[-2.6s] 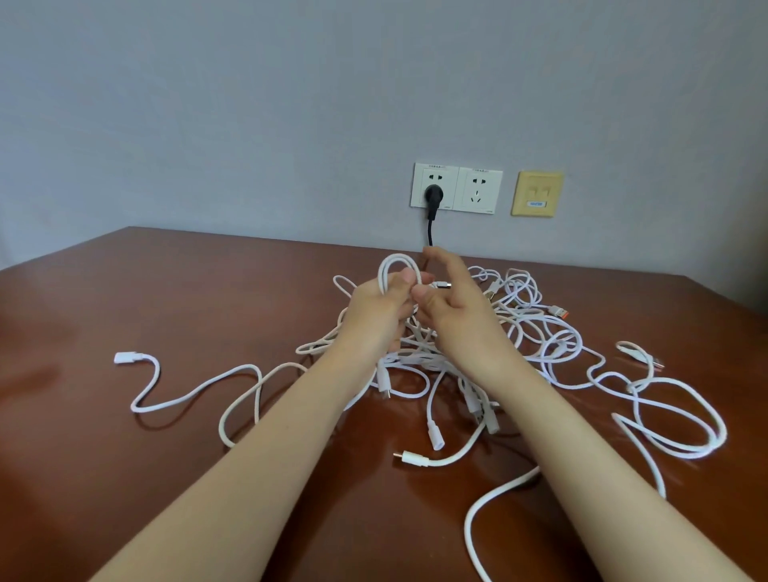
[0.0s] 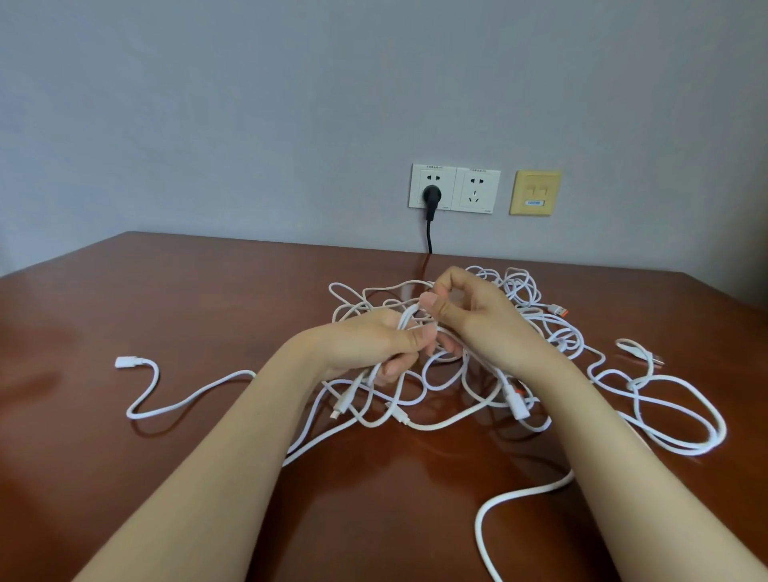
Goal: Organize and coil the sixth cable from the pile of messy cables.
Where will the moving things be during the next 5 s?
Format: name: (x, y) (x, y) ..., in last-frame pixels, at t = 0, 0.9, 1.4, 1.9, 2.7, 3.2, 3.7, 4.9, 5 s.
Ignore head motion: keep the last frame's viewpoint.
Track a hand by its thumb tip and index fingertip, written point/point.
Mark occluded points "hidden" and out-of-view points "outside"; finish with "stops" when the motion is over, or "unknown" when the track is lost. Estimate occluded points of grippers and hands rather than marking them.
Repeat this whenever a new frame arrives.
white USB cable: (406, 322) (398, 278) (391, 270) (361, 295) (320, 310) (387, 324) (392, 305) (415, 283) (413, 279)
left hand: (433, 322)/(419, 357) (409, 273)/(428, 289) (401, 261)/(414, 286) (351, 250)/(367, 259) (295, 238)/(311, 248) (397, 248)/(393, 308) (421, 265)/(403, 308) (454, 279)/(421, 317) (438, 279)/(421, 314)
right hand: (419, 292)/(436, 307) (414, 292)/(415, 329) (405, 302)/(421, 341) (396, 328)/(415, 337) (398, 314)/(402, 322) (400, 302)/(398, 313) (403, 292)/(425, 306) (442, 266)/(422, 278) (444, 264)/(425, 277)

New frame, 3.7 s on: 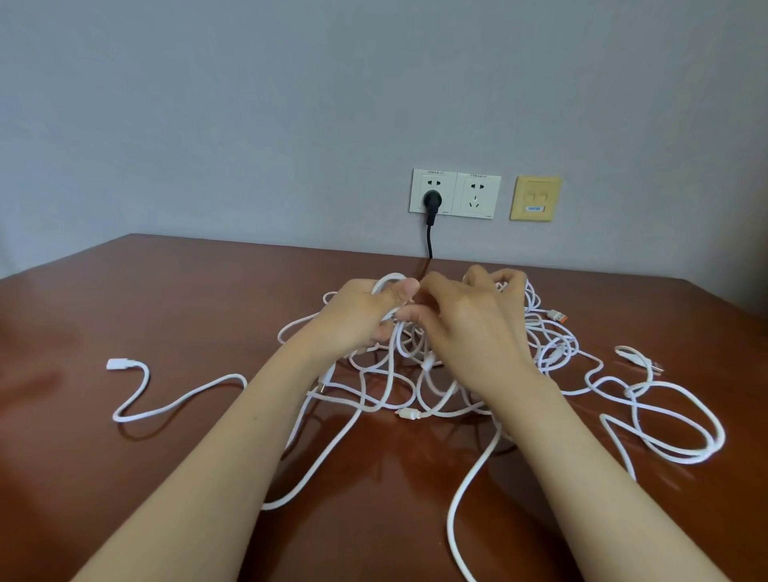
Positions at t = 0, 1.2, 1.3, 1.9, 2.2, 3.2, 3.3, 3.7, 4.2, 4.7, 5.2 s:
white USB cable: (390, 310) (413, 288) (411, 284) (379, 274) (363, 266) (323, 295) (326, 296) (390, 300) (413, 311) (375, 283) (364, 272)
left hand: (420, 270)/(401, 312) (452, 284)/(419, 322) (436, 284)/(419, 318) (391, 263)/(415, 280) (372, 246)/(389, 279) (310, 236)/(331, 259) (323, 235)/(341, 264) (392, 250)/(388, 308) (460, 321)/(413, 340) (400, 280)/(404, 304) (387, 260)/(397, 281)
right hand: (401, 297)/(424, 311) (441, 271)/(420, 283) (443, 269)/(423, 282) (398, 312)/(393, 304) (395, 309)/(378, 270) (376, 325)/(377, 336) (374, 322)/(366, 331) (381, 314)/(419, 301) (427, 326)/(440, 310) (417, 299)/(421, 291) (413, 295)/(406, 318)

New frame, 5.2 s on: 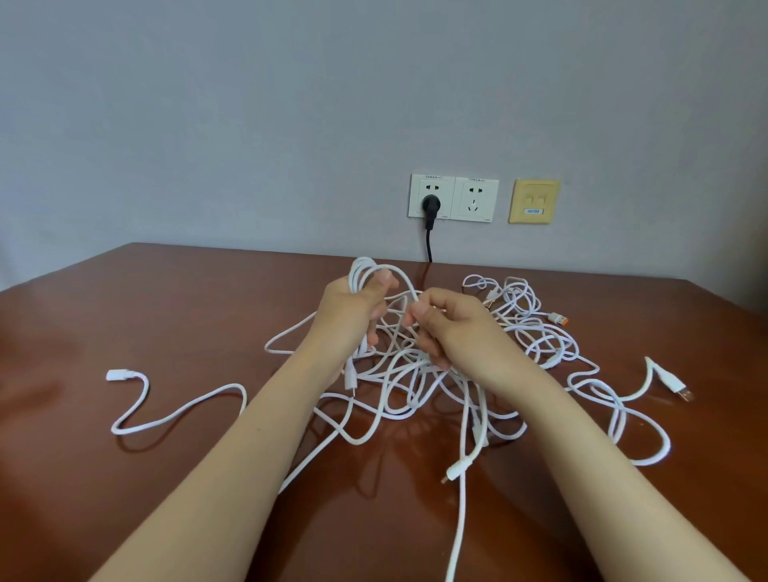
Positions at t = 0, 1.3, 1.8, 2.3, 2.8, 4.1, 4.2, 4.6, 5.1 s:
white USB cable: (364, 280) (316, 306) (333, 314) (404, 316) (398, 321) (377, 291) (376, 290) (344, 312) (298, 308)
left hand: (386, 266)/(397, 288) (303, 245)/(320, 262) (338, 259)/(352, 280) (402, 263)/(418, 327) (424, 330)/(433, 331) (397, 279)/(412, 302) (392, 275)/(406, 302) (347, 261)/(366, 277) (281, 256)/(289, 262)
right hand: (412, 301)/(406, 325) (391, 327)/(409, 348) (378, 347)/(385, 356) (386, 333)/(429, 328) (412, 321)/(424, 318) (400, 324)/(410, 352) (397, 321)/(405, 351) (392, 318)/(411, 354) (390, 331)/(398, 348)

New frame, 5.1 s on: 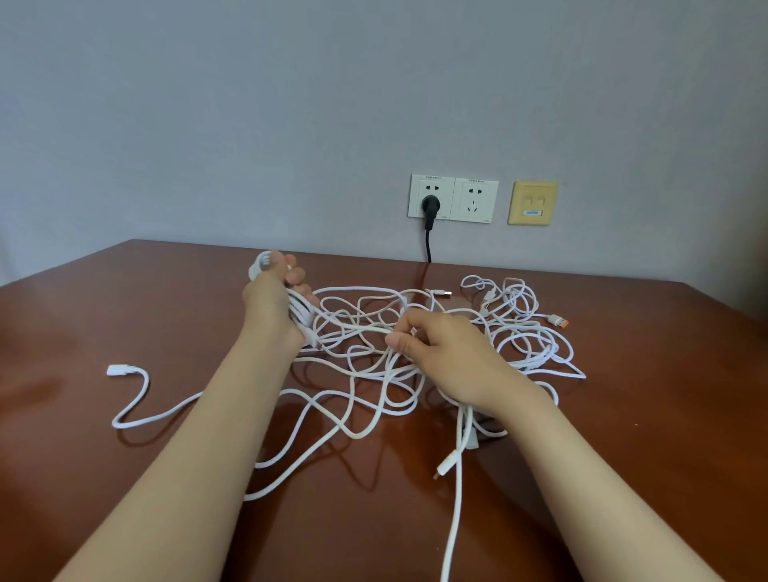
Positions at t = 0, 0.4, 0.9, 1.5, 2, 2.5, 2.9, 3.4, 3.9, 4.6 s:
white USB cable: (298, 306) (340, 299) (395, 316) (328, 303) (369, 299) (398, 309) (426, 308) (428, 324) (431, 342) (436, 327)
left hand: (281, 254)/(289, 260) (365, 252)/(369, 287) (441, 322)/(432, 337) (346, 256)/(352, 272) (394, 290)/(394, 318) (410, 334)/(403, 339) (444, 343)/(435, 321) (462, 361)/(459, 313) (446, 322)/(458, 327) (445, 342)/(443, 322)
right hand: (388, 330)/(396, 347) (389, 319)/(395, 333) (411, 308)/(443, 315) (415, 336)/(418, 338) (474, 296)/(443, 257) (407, 297)/(412, 280) (408, 288)/(430, 304) (434, 286)/(459, 315) (455, 274)/(478, 316) (452, 277)/(470, 317)

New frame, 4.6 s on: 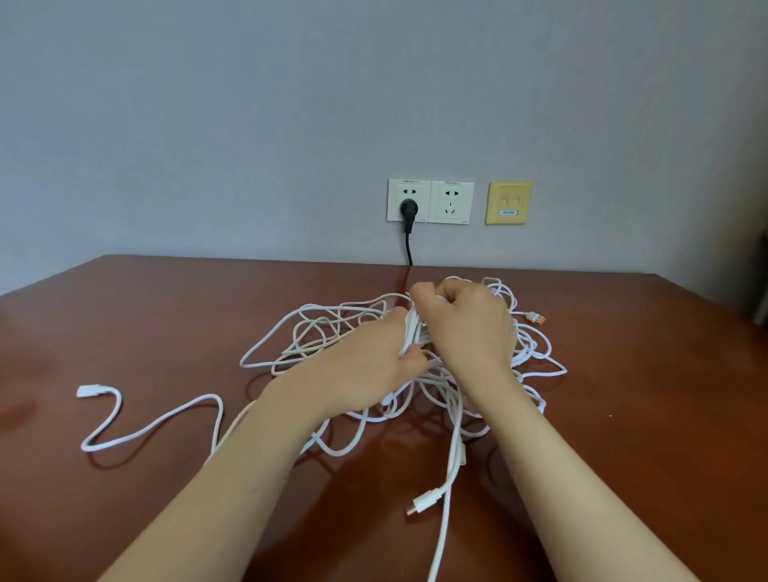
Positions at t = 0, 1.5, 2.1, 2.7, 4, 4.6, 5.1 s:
white USB cable: (412, 330) (419, 355) (388, 321) (424, 369) (382, 312) (440, 355) (397, 299)
left hand: (421, 345)/(419, 324) (433, 348)/(443, 363) (382, 328)/(390, 347) (408, 382)/(412, 402) (383, 317)/(392, 311) (423, 362)/(447, 358) (386, 310)/(400, 313)
right hand: (426, 280)/(443, 319) (437, 289)/(465, 318) (413, 293)/(441, 329) (392, 334)/(404, 322) (391, 317)/(396, 326) (426, 327)/(421, 334) (398, 322)/(396, 330)

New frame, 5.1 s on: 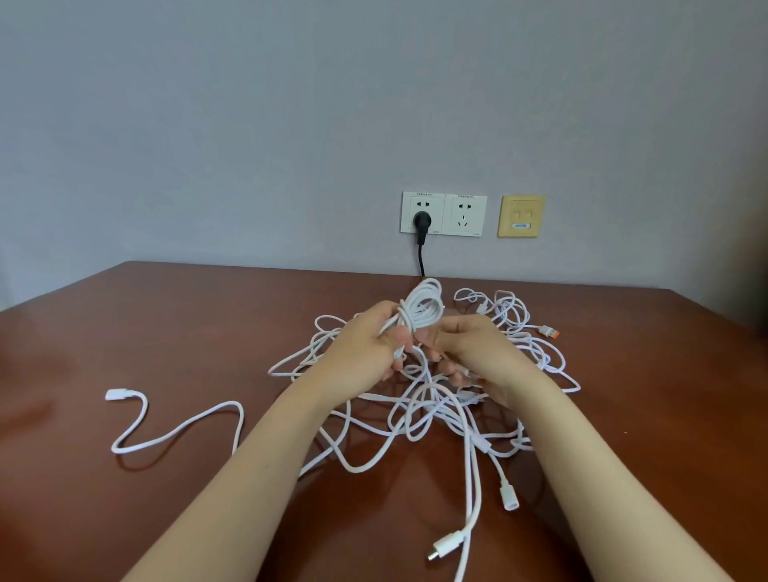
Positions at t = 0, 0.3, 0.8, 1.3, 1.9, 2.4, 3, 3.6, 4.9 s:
white USB cable: (414, 312) (399, 304) (401, 314) (431, 338) (423, 336) (410, 344) (406, 346) (393, 348) (415, 346)
left hand: (403, 322)/(417, 326) (386, 312)/(406, 276) (392, 319)/(410, 307) (418, 338)/(438, 289) (418, 300)/(418, 293) (408, 320)/(423, 322) (406, 322)/(419, 319) (390, 324)/(403, 320) (416, 311)/(428, 294)
right hand: (415, 334)/(412, 342) (407, 339)/(395, 339) (418, 319)/(406, 312) (427, 300)/(452, 286) (422, 309)/(404, 305) (416, 312)/(423, 297) (410, 319)/(414, 313) (402, 328)/(407, 330) (407, 314)/(423, 344)

